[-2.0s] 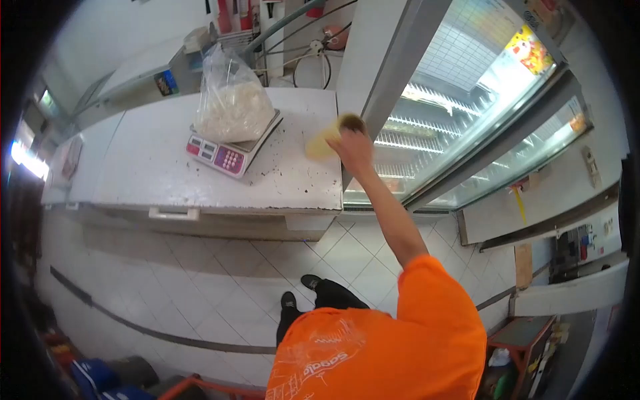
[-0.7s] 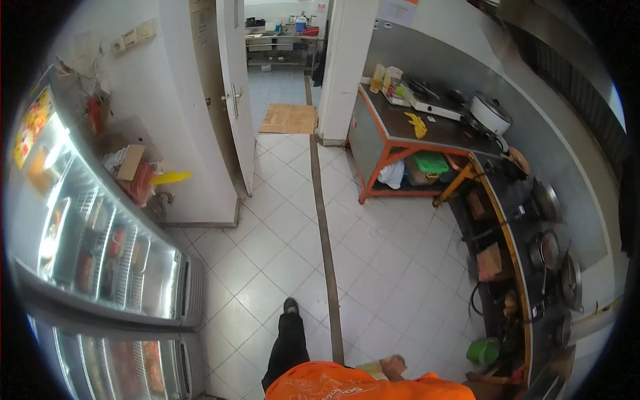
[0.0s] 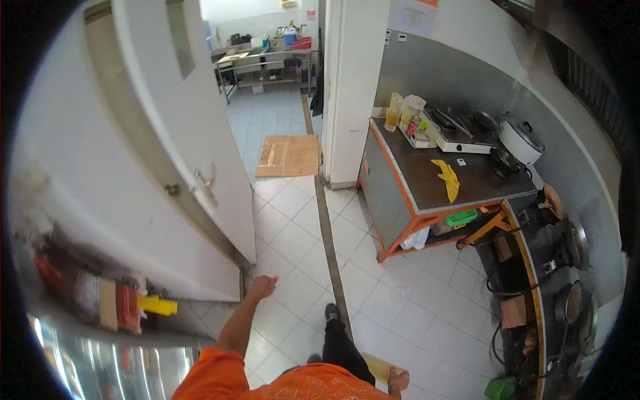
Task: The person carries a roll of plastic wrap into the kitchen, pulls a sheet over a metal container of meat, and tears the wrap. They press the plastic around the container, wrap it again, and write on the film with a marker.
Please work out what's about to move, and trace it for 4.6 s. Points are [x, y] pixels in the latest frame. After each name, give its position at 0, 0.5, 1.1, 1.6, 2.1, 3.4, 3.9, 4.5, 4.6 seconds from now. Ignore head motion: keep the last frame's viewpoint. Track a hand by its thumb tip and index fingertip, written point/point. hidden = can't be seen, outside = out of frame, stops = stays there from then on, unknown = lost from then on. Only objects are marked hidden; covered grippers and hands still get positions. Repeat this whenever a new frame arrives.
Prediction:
roll of plastic wrap: [382, 371] [352, 249] [321, 142] [298, 114] hidden [186, 66] [172, 73] [169, 78] [169, 78]
left hand: [278, 282]/[271, 288] [252, 291]/[246, 299] [262, 145]/[259, 152] [249, 144]/[248, 150] [232, 128]/[232, 132] [181, 70]/[178, 71] [168, 76]/[166, 77] stops
right hand: [390, 368]/[401, 373] [375, 236]/[387, 238] [319, 142]/[328, 143] [297, 112]/[304, 112] [275, 88]/[280, 87] [192, 61]/[192, 63] [176, 70]/[175, 71] [170, 77]/[172, 78] [171, 76]/[172, 78]

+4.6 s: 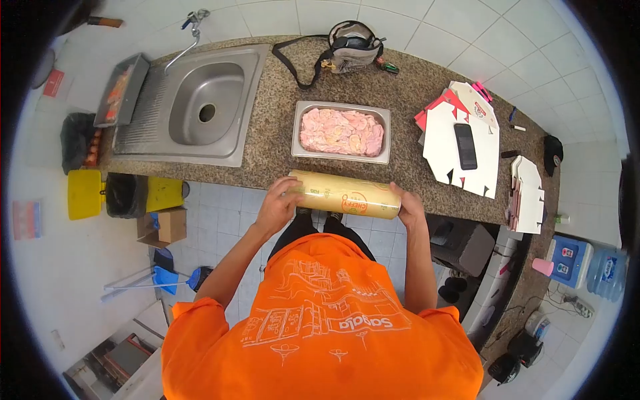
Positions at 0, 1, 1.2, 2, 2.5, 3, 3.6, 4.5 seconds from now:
roll of plastic wrap: [344, 194] [342, 188] [342, 191] [338, 192] [341, 193] [347, 189] [349, 182] [353, 183]
left hand: [302, 199]/[301, 193] [304, 188]/[303, 189] [303, 192]/[301, 193] [299, 202]/[296, 202] [297, 200]/[296, 201] [304, 198]/[299, 200] [315, 182]/[314, 184] [307, 189]/[331, 175]
right hand: [394, 183]/[390, 188] [334, 187]/[331, 178] [332, 188]/[330, 183] [359, 211]/[355, 203] [361, 229]/[360, 221] [376, 212]/[376, 206] [388, 190]/[388, 187] [400, 214]/[399, 207]

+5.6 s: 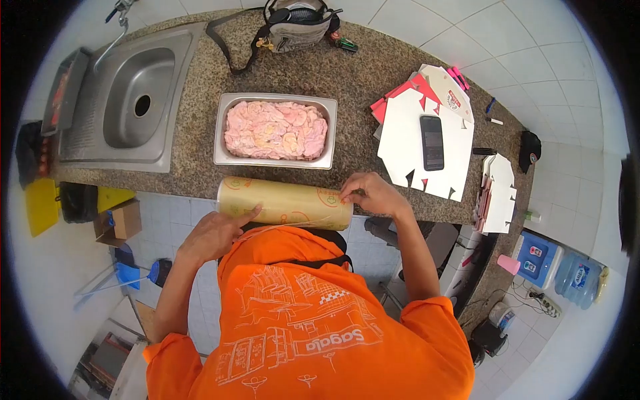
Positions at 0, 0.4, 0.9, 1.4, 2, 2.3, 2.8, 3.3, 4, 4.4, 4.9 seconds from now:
roll of plastic wrap: [285, 204] [282, 206] [279, 212] [276, 212] [275, 214] [277, 215] [265, 218] [204, 224] [197, 222] [215, 190] [216, 153]
left hand: [237, 236]/[256, 207] [242, 241]/[256, 216] [242, 244]/[257, 220] [244, 242]/[255, 219] [235, 245]/[255, 218] [231, 243]/[252, 217] [215, 217]/[224, 207] [166, 267]/[178, 262] [219, 80]/[221, 65] [215, 79]/[218, 75] [220, 68]/[225, 68]
right hand: [348, 200]/[343, 195] [344, 209]/[345, 202] [345, 212]/[346, 205] [347, 208]/[346, 201] [360, 216]/[353, 208] [361, 216]/[357, 214] [373, 191]/[368, 195] [394, 240]/[389, 249] [348, 113]/[354, 107] [347, 98]/[346, 97] [344, 77]/[345, 82]

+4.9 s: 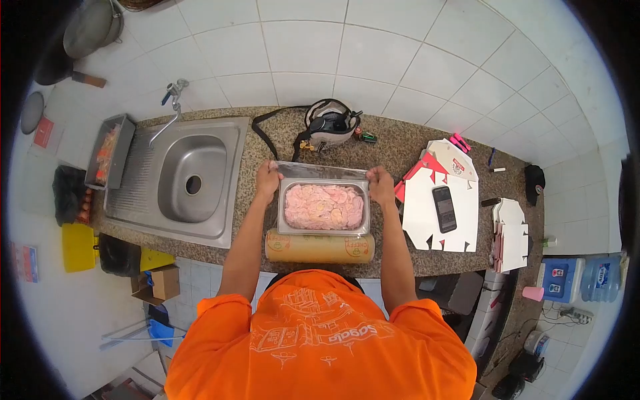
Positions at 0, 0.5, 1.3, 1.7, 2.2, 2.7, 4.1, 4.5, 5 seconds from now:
roll of plastic wrap: [320, 247] [320, 247] [320, 247] [320, 247] [320, 247] [314, 180] [320, 291] [321, 280] [320, 273]
metal container of meat: [324, 206] [324, 207] [326, 176] [321, 244] [319, 239] [321, 231] stops
gray shoulder bag: [331, 123] [331, 123] [331, 123] [331, 123] [331, 123] [331, 123] [331, 123] [331, 123] [336, 157]
left hand: [274, 166]/[277, 166] [280, 193]/[283, 190] [266, 148]/[280, 157] [274, 223]/[283, 226] [271, 219]/[279, 228] [268, 156]/[266, 160] [273, 272]/[266, 263] [275, 263]/[271, 253] [272, 255]/[271, 251]
right hand: [370, 170]/[371, 173] [370, 189]/[364, 186] [388, 153]/[382, 158] [370, 221]/[364, 225] [366, 214]/[362, 218] [366, 155]/[365, 164] [369, 273]/[367, 277] [370, 263]/[375, 263] [352, 155]/[349, 158]

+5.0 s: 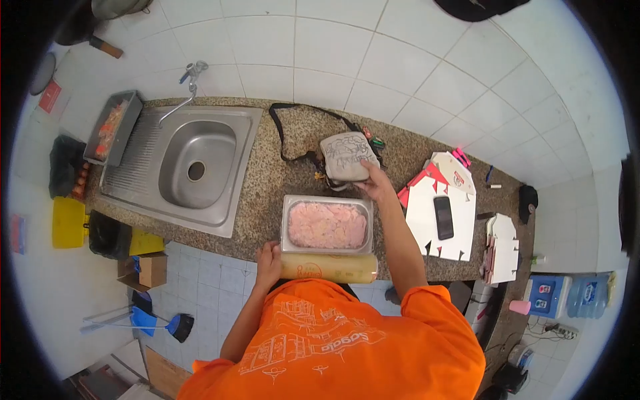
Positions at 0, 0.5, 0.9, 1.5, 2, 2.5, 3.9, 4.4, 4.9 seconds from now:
metal container of meat: [327, 225] [327, 225] [327, 225] [327, 225] [327, 225] [327, 224] [345, 202] [327, 257] [329, 229]
gray shoulder bag: [348, 157] [345, 116] [347, 115] [403, 122] stops
left hand: [276, 248]/[274, 244] [274, 243]/[276, 245] [276, 242]/[278, 247] [280, 242]/[279, 245] [275, 232]/[272, 237] [286, 208]/[286, 221] [274, 169]/[283, 190] [280, 235]/[285, 246] [282, 203]/[285, 216]
right hand: [364, 157]/[359, 159] [401, 92]/[392, 91] [361, 110]/[371, 109] [418, 119]/[427, 120] [405, 172]/[411, 176] [368, 219]/[367, 223] [409, 176]/[400, 183] [373, 240]/[366, 246] [377, 213]/[371, 221]

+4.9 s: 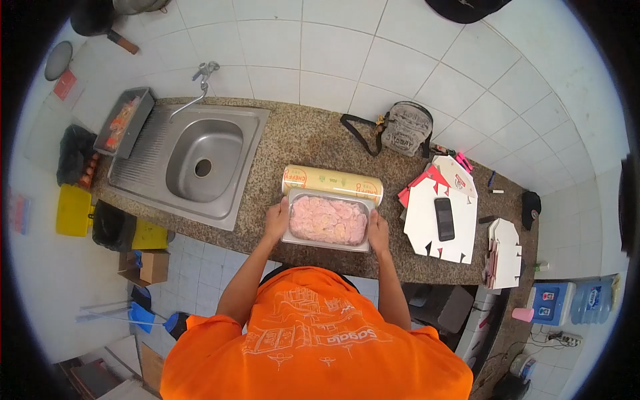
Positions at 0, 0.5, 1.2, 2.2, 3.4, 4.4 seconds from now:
roll of plastic wrap: [332, 184] [335, 173] [327, 246] [323, 248] [323, 248] [343, 222]
metal container of meat: [328, 220] [330, 212] [330, 212] [332, 208] [333, 221] [342, 191]
left hand: [284, 197]/[286, 211] [298, 147]/[296, 158] [275, 229]/[281, 233] [287, 194]/[282, 198] [295, 201]/[294, 214] [280, 193]/[290, 202]
right hand: [377, 210]/[372, 219] [379, 159]/[374, 169] [390, 235]/[380, 242] [379, 215]/[380, 222] [378, 219]/[373, 229] [412, 213]/[397, 221]

